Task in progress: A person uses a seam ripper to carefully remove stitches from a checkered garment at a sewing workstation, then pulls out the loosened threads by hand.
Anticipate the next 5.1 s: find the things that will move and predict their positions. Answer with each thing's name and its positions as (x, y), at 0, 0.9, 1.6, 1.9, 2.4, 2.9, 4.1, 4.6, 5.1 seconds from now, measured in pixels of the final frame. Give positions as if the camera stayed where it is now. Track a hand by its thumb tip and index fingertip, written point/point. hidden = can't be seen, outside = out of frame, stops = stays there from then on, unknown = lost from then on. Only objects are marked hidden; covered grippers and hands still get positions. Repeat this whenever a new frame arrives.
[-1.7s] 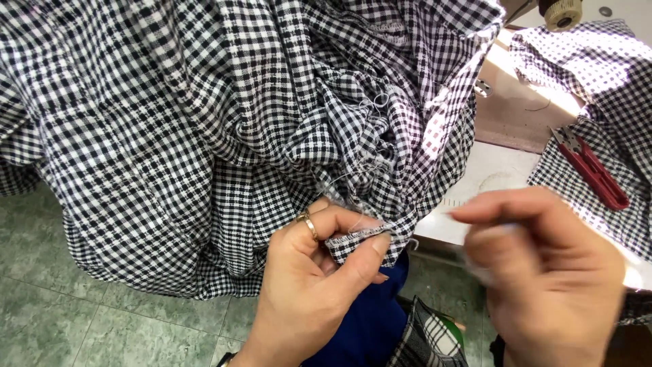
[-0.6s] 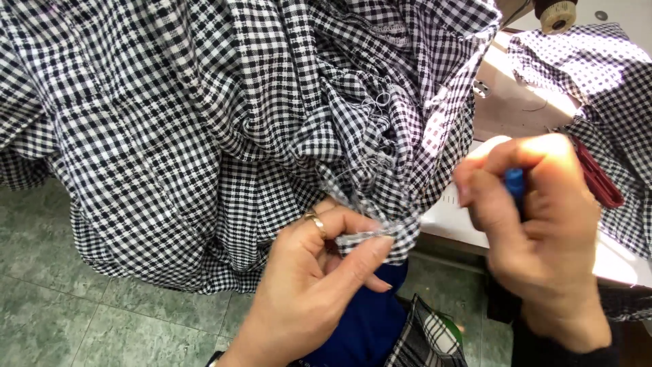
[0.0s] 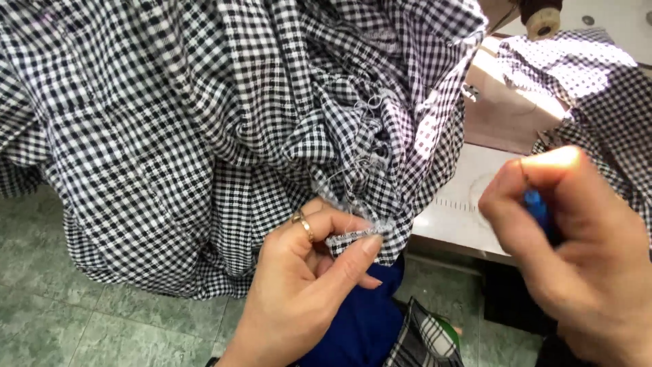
blue-handled seam ripper: (536, 207) (453, 241) (449, 237) (446, 234) (440, 233) (448, 234) (443, 232) (444, 223) (451, 236)
left hand: (376, 245)/(375, 235) (341, 209)/(346, 216) (373, 221)/(369, 201) (368, 212)/(363, 217) (357, 209)/(355, 212) (362, 233)/(363, 218) (344, 202)/(348, 209) (365, 233)/(363, 234) (371, 230)/(377, 227)
right hand: (489, 198)/(501, 208) (401, 251)/(404, 222) (398, 245)/(393, 208) (396, 245)/(391, 208) (394, 240)/(402, 236) (399, 240)/(398, 227) (398, 230)/(392, 227) (397, 222)/(398, 228) (441, 231)/(400, 209)

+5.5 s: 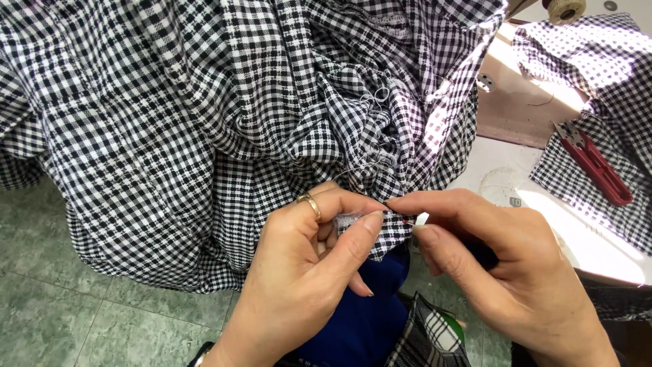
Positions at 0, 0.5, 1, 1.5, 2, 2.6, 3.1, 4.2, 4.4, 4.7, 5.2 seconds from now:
blue-handled seam ripper: (467, 243) (467, 245) (466, 247) (466, 251) (465, 252) (451, 252) (451, 236) (452, 233) (453, 233) (448, 233) (457, 234)
left hand: (381, 224)/(390, 217) (381, 224)/(388, 219) (381, 224)/(388, 219) (382, 227)/(390, 217) (384, 227)/(390, 219) (387, 231)/(395, 230) (367, 212)/(375, 216) (276, 177)/(286, 193) (375, 236)/(376, 210) (361, 210)/(351, 231) (385, 237)/(377, 216)
right hand: (423, 233)/(395, 203) (420, 234)/(395, 205) (420, 234)/(394, 206) (419, 234)/(395, 208) (420, 232)/(396, 210) (401, 229)/(403, 228) (407, 236)/(403, 219) (408, 233)/(410, 229) (410, 234)/(411, 229) (405, 234)/(405, 229) (410, 223)/(407, 227)

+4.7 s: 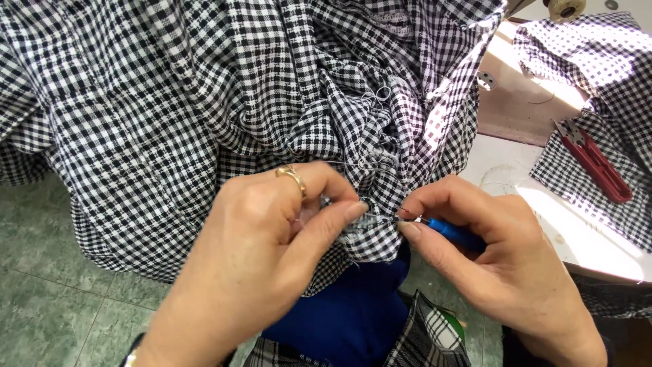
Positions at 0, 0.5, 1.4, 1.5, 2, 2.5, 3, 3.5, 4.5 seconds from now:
blue-handled seam ripper: (446, 229) (455, 230) (465, 245) (465, 245) (466, 243) (468, 243) (470, 239) (462, 240) (457, 223)
left hand: (360, 206)/(349, 227) (384, 232)/(376, 212) (374, 223)/(385, 224) (376, 224)/(387, 224) (376, 224)/(384, 227) (375, 225)/(382, 229) (378, 224)/(386, 231) (382, 227)/(393, 232) (273, 171)/(290, 176)
right hand: (404, 230)/(404, 225) (409, 219)/(406, 223) (414, 232)/(385, 209) (414, 233)/(385, 211) (419, 232)/(387, 216) (417, 234)/(388, 219) (411, 230)/(389, 226) (408, 230)/(397, 233) (411, 226)/(420, 222)

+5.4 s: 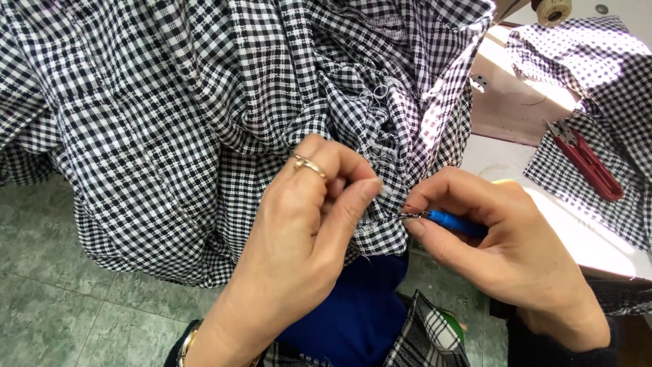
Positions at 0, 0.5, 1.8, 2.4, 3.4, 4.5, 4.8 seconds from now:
black-and-white checkered garment: (249, 127) (248, 129) (228, 122) (233, 116) (243, 119) (250, 124) (251, 124)
blue-handled seam ripper: (448, 221) (469, 205) (453, 230) (486, 212) (495, 215) (492, 256) (491, 267)
left hand: (371, 184)/(367, 194) (329, 216)/(334, 216) (307, 183)/(311, 185) (328, 223)/(376, 219) (422, 264)/(396, 195) (390, 216)/(403, 217) (388, 215)/(402, 224)
right hand: (409, 226)/(410, 221) (435, 208)/(435, 198) (400, 227)/(406, 228) (444, 215)/(450, 220) (455, 218)/(459, 223) (464, 237)/(433, 217) (443, 241)/(421, 215)

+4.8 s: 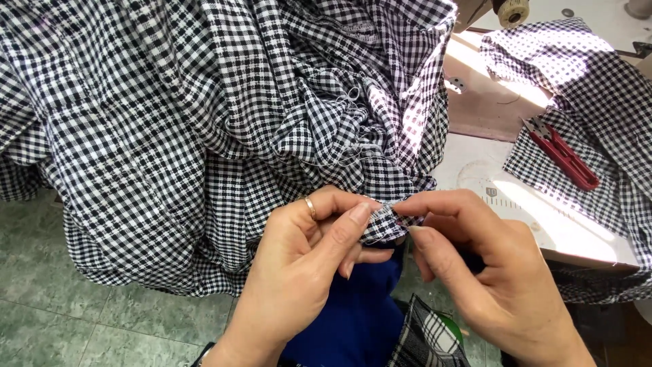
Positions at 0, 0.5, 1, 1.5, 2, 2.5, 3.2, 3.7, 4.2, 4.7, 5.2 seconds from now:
blue-handled seam ripper: (467, 257) (464, 255) (474, 254) (470, 256) (465, 256) (462, 256) (454, 255) (452, 247) (451, 238) (456, 232) (455, 234)
left hand: (365, 211)/(381, 219) (375, 221)/(382, 217) (365, 217)/(380, 216) (372, 221)/(391, 215) (371, 219)/(390, 215) (373, 222)/(387, 217) (377, 220)/(386, 225) (385, 229)/(384, 226) (371, 227)/(386, 230) (365, 216)/(384, 223) (370, 218)/(390, 221)
right hand: (421, 234)/(400, 211) (417, 236)/(396, 209) (428, 230)/(407, 203) (425, 234)/(405, 206) (420, 236)/(402, 206) (416, 235)/(401, 211) (407, 234)/(394, 203) (433, 211)/(405, 219) (390, 246)/(386, 207) (404, 218)/(409, 217) (400, 227)/(402, 225)

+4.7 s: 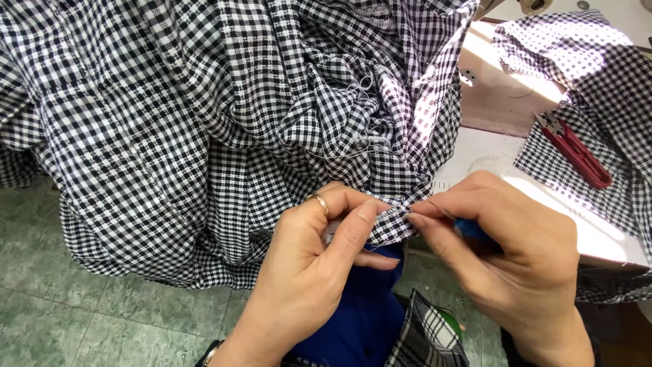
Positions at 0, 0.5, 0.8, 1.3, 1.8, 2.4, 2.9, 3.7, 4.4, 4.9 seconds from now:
black-and-white checkered garment: (239, 124) (241, 123) (241, 124) (241, 124) (240, 127) (239, 124) (236, 123) (230, 119) (229, 113) (235, 117)
blue-handled seam ripper: (469, 228) (467, 231) (466, 232) (473, 232) (478, 192) (464, 222) (450, 226) (497, 186) (504, 197) (494, 169)
left hand: (374, 210)/(392, 218) (380, 213)/(399, 216) (380, 212)/(399, 219) (396, 235)/(397, 223) (390, 236)/(388, 231) (377, 209)/(382, 204) (392, 193)/(389, 205) (335, 200)/(343, 184) (367, 227)/(375, 222) (342, 197)/(366, 207)
right hand: (414, 214)/(420, 212) (409, 223)/(412, 220) (397, 246)/(405, 193) (417, 227)/(432, 225) (465, 191)/(444, 187) (415, 225)/(417, 218) (406, 234)/(403, 222) (449, 182)/(453, 175) (453, 199)/(462, 204) (459, 167)/(465, 174)

